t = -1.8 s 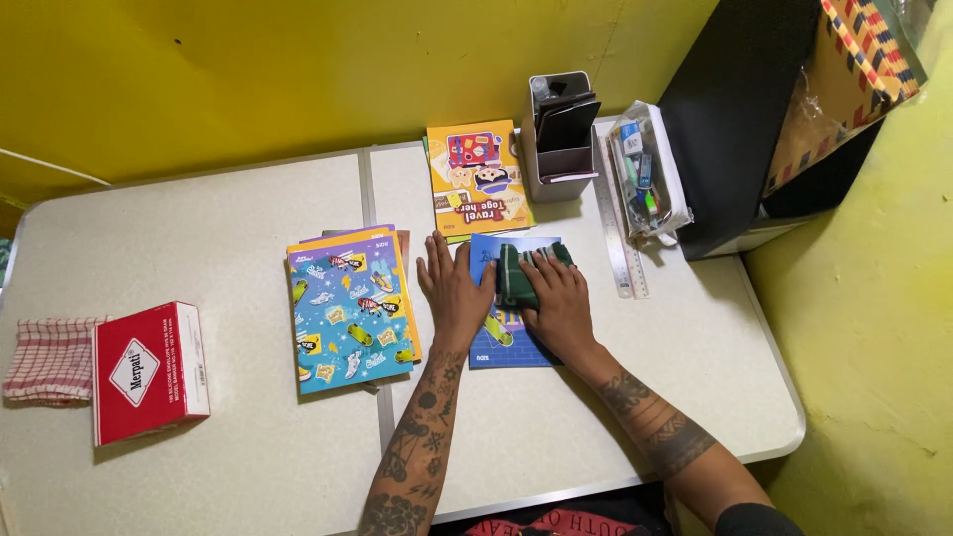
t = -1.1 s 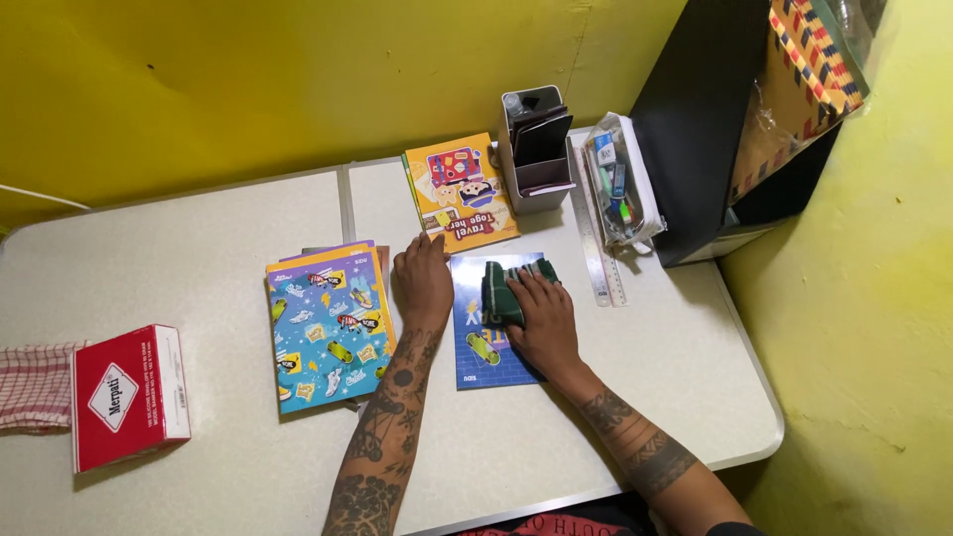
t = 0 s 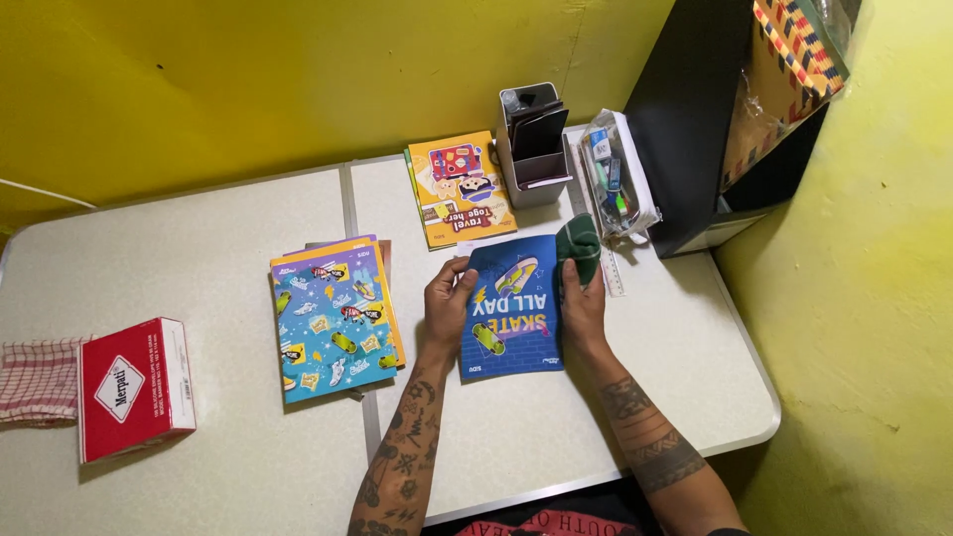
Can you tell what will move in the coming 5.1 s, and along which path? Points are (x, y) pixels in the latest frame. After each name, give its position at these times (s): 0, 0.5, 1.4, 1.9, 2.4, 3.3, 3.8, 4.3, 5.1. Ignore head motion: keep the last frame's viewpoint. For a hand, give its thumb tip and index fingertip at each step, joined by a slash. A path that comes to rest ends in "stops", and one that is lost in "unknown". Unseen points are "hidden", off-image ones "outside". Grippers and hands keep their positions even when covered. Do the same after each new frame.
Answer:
blue Skate All Day notebook: (512, 307) (504, 289) (490, 300) stops
green cloth with white stripes: (579, 247) (577, 230) (486, 284) (486, 278) (481, 280) (505, 279) (494, 264) (499, 271) (495, 264)
left hand: (475, 272)/(483, 266) (444, 263)/(467, 253) (446, 271)/(449, 256) stops
right hand: (567, 263)/(571, 246) (544, 255)/(544, 230) (488, 321)/(475, 267) (475, 303)/(484, 260) (474, 311)/(477, 272) (501, 310)/(499, 265) (483, 291)/(484, 250) (495, 305)/(494, 251) (484, 298)/(486, 248)

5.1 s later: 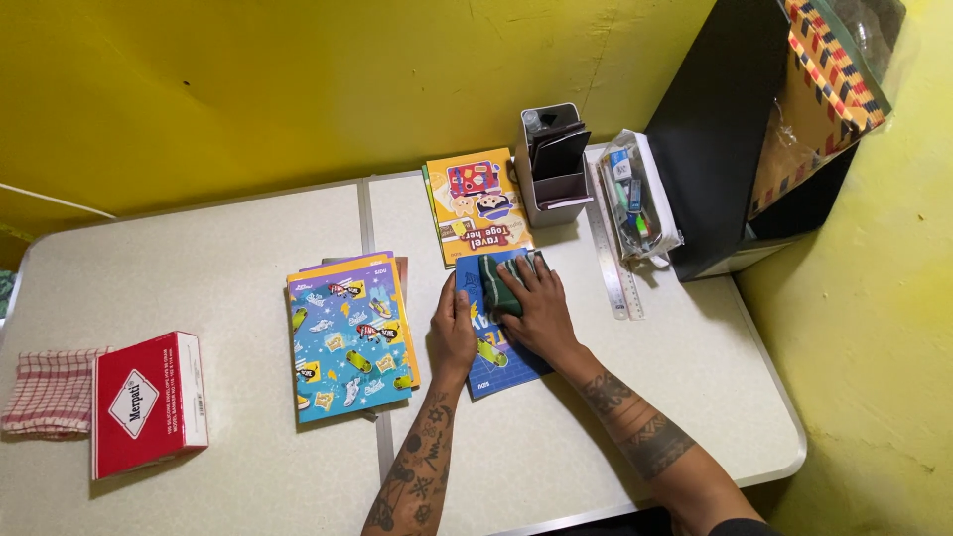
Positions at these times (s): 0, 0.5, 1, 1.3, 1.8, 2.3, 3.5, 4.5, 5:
green cloth with white stripes: (509, 283) (506, 299) (511, 305) (497, 298) (515, 293) (522, 308) (513, 298) (481, 315) (501, 285)
left hand: (462, 292)/(456, 273) (464, 295)/(460, 278) (456, 292)/(458, 274) (444, 296)/(457, 273) (451, 293)/(457, 274) (452, 293)/(460, 275) (459, 292)/(457, 276) (434, 296)/(452, 275) (444, 298)/(457, 274)
right hand: (497, 317)/(500, 266) (506, 342)/(496, 287) (515, 341)/(497, 291) (497, 329)/(492, 276) (505, 323)/(507, 274) (515, 344)/(511, 292) (515, 333)/(501, 283) (491, 348)/(470, 298) (501, 314)/(492, 268)

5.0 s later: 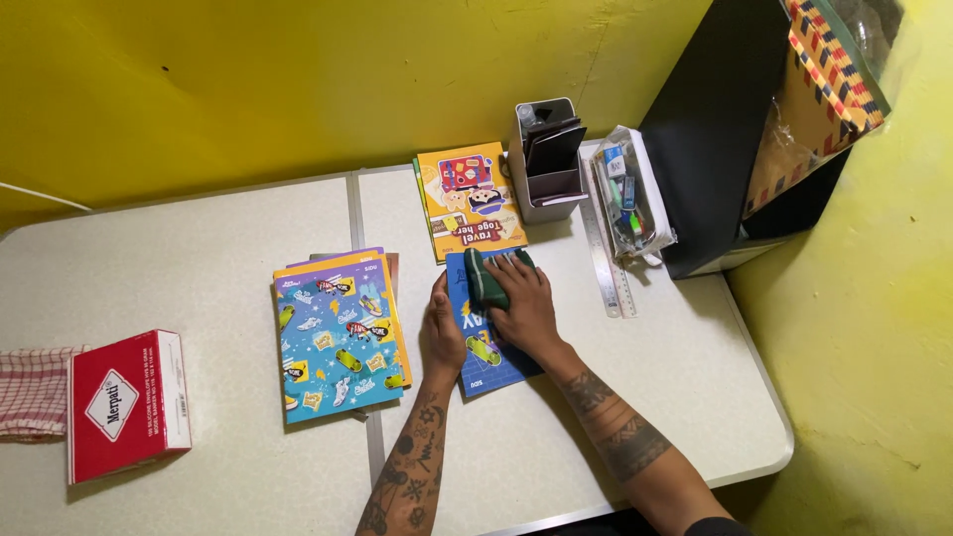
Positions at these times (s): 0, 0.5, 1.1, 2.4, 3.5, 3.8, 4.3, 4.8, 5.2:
green cloth with white stripes: (494, 280) (506, 290) (500, 298) (502, 289) (493, 307) (494, 291) (492, 294) (490, 300) (485, 304)
right hand: (495, 309)/(485, 262) (508, 324)/(498, 273) (507, 335)/(488, 285) (498, 322)/(494, 273) (502, 346)/(480, 296) (489, 319)/(487, 269) (490, 326)/(485, 274) (488, 333)/(473, 288) (486, 338)/(471, 293)

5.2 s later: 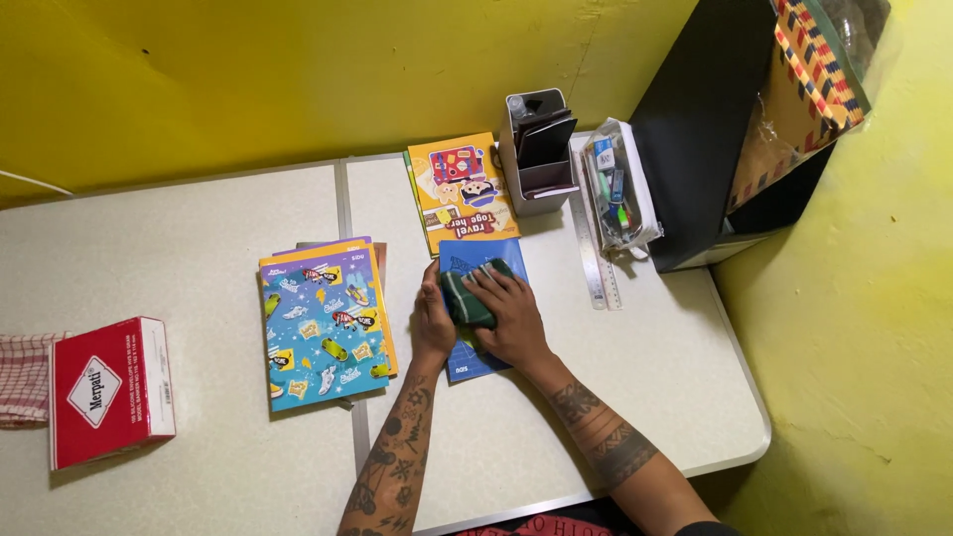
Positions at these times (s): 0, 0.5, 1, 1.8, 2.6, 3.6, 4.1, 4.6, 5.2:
right hand: (476, 327)/(462, 282) (478, 329)/(462, 282) (478, 333)/(471, 286) (486, 316)/(478, 268) (478, 341)/(468, 291) (475, 327)/(469, 274) (480, 315)/(476, 265) (478, 321)/(474, 272) (478, 335)/(470, 285)

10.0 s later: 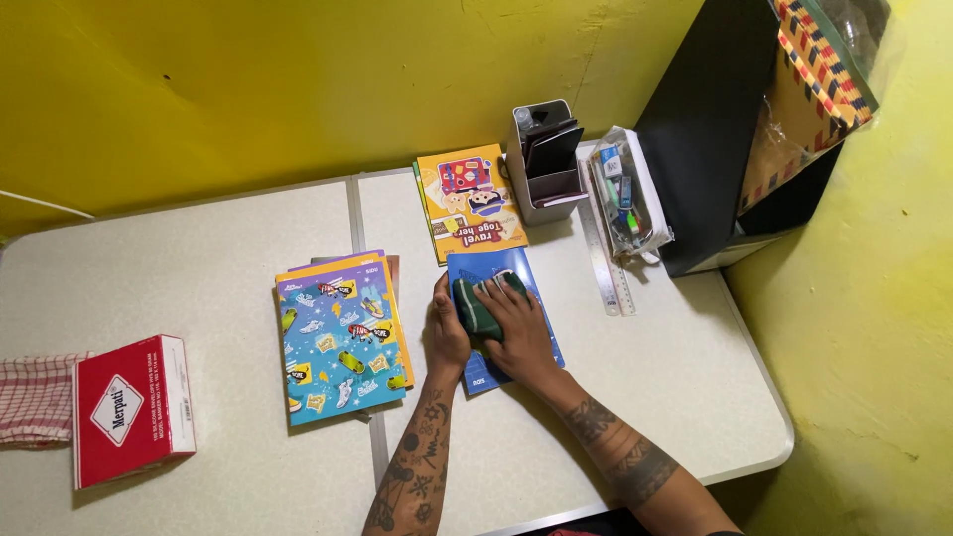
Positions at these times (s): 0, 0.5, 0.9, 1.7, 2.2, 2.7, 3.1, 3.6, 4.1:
green cloth with white stripes: (485, 305) (503, 287) (509, 293) (487, 293) (506, 289) (506, 297) (489, 315) stops
left hand: (437, 295)/(452, 268) (438, 295)/(450, 270) (441, 293)/(452, 267) (438, 293)/(452, 268) (440, 293)/(453, 267) (440, 292)/(453, 267) (444, 288)/(452, 270) (454, 287)/(455, 273) (462, 289)/(455, 274)
right hand: (486, 336)/(478, 286) (497, 315)/(498, 268) (507, 327)/(501, 280) (488, 322)/(483, 274) (501, 317)/(501, 272) (508, 331)/(499, 282) (496, 347)/(480, 297) (488, 346)/(481, 299) (489, 344)/(482, 296)

